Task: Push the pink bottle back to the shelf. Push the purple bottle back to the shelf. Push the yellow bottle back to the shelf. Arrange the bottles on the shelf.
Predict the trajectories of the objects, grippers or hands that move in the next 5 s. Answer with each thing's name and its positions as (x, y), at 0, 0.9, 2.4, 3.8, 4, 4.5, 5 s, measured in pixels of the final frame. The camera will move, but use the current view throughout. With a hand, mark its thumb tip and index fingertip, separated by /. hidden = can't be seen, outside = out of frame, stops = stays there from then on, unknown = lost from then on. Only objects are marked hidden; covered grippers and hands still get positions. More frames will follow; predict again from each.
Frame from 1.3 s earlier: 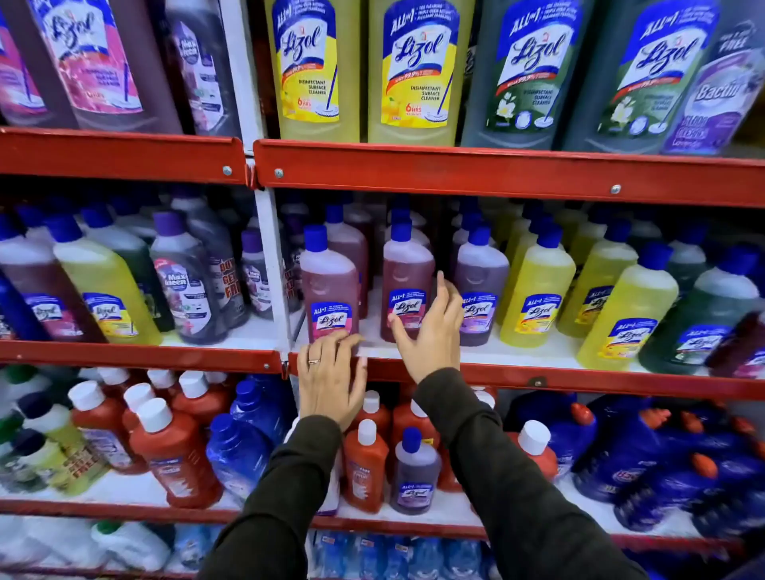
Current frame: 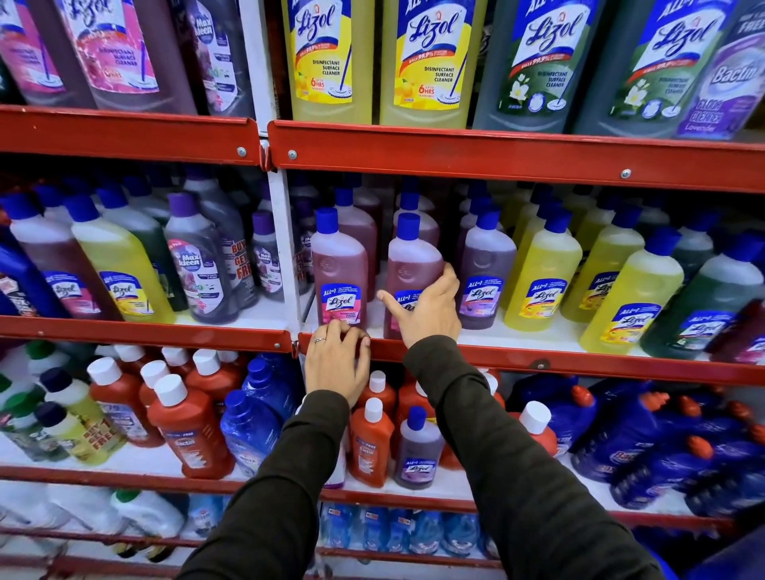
yellow Lizol bottle: (544, 275) (544, 275) (543, 271) (557, 292) stops
left hand: (362, 340)/(355, 346) (362, 337)/(355, 343) (360, 337)/(351, 335) (506, 336)/(510, 313) (566, 315)/(531, 289) (570, 296)/(536, 288) (543, 321)/(524, 290)
right hand: (381, 288)/(443, 267) (449, 288)/(500, 283) (509, 285)/(560, 286) (593, 304)/(591, 296) (606, 296)/(574, 295) (606, 306)/(577, 294) (584, 321)/(582, 309)

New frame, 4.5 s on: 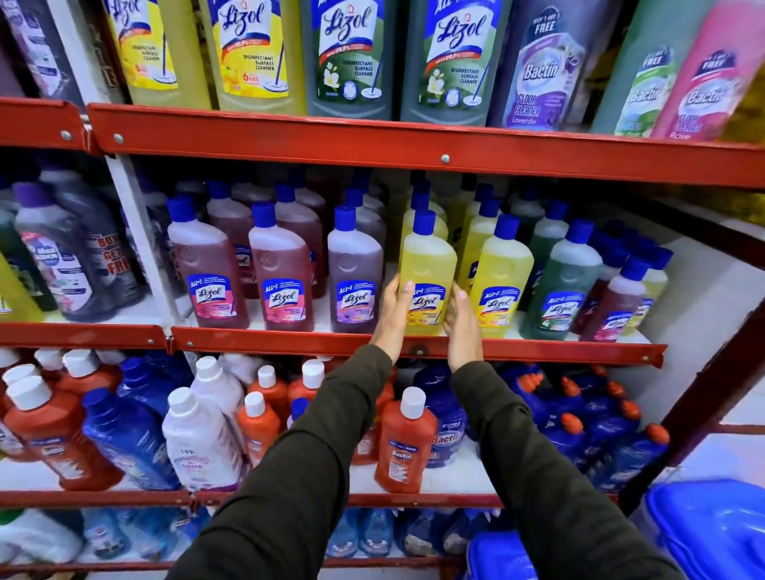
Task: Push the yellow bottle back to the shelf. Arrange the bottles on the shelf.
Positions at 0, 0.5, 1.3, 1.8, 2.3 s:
left hand: (415, 278)/(406, 276) (384, 301)/(373, 273) (320, 273)/(327, 261) unknown
right hand: (454, 287)/(440, 279) (438, 302)/(439, 292) (385, 280)/(380, 271) unknown

